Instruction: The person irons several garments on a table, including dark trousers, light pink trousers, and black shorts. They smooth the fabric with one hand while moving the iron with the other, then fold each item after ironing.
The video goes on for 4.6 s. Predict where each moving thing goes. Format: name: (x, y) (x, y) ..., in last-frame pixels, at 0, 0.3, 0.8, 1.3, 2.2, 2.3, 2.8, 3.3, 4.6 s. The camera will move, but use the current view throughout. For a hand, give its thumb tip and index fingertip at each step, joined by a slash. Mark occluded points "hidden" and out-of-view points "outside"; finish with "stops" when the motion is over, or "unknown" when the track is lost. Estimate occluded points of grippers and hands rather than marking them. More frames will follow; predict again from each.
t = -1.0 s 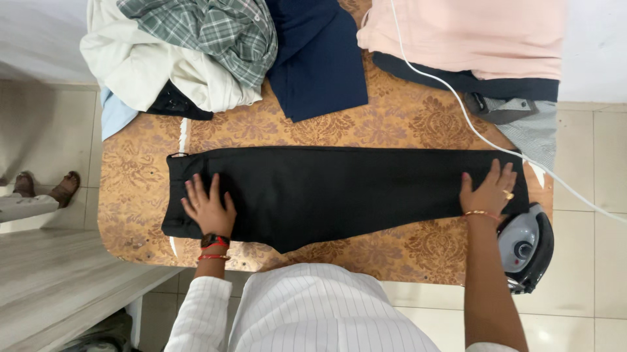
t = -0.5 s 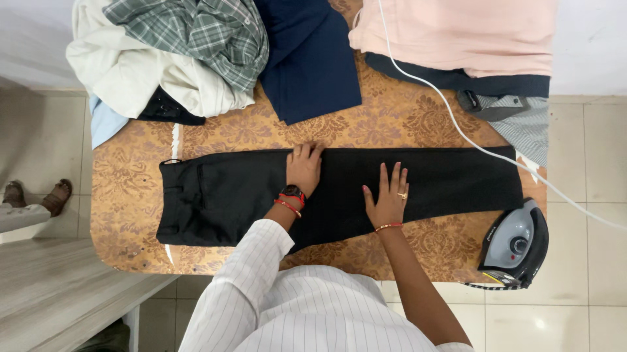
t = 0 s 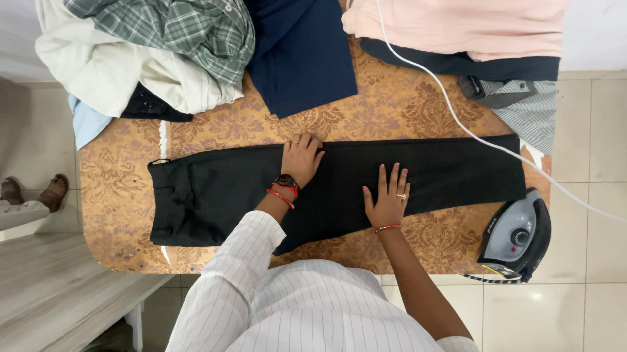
grey and black clothes iron: (516, 238) (516, 238) (516, 238) (515, 234) (212, 210) (214, 198) (232, 193) (283, 188) (457, 180)
left hand: (322, 152)/(319, 144) (323, 149)/(321, 139) (308, 150)/(304, 130) (240, 180)/(226, 157) (180, 187)/(175, 168) (186, 187)/(179, 169) (204, 184)/(191, 165) (205, 183)/(192, 163) (282, 182)/(273, 158)
right hand: (364, 188)/(383, 165) (366, 188)/(386, 166) (396, 189)/(425, 167) (527, 229)/(555, 243) (204, 209)/(225, 195) (208, 203)/(230, 193) (229, 191)/(252, 186) (283, 183)/(305, 183) (460, 170)/(473, 180)

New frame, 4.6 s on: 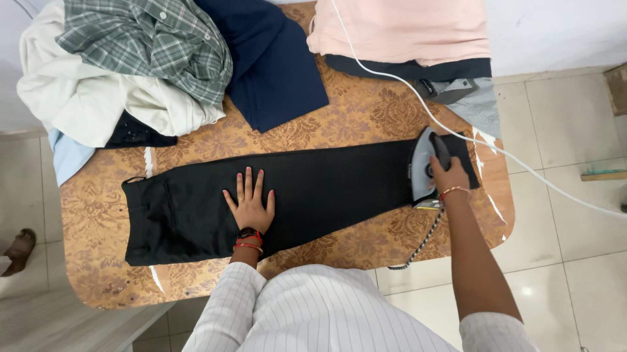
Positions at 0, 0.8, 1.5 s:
grey and black clothes iron: (429, 168) (384, 193) (319, 210)
left hand: (272, 193)/(261, 172) (295, 195)/(286, 173) (239, 199)/(227, 183)
right hand: (430, 159)/(444, 167) (382, 190)/(395, 193) (319, 218)/(330, 201)

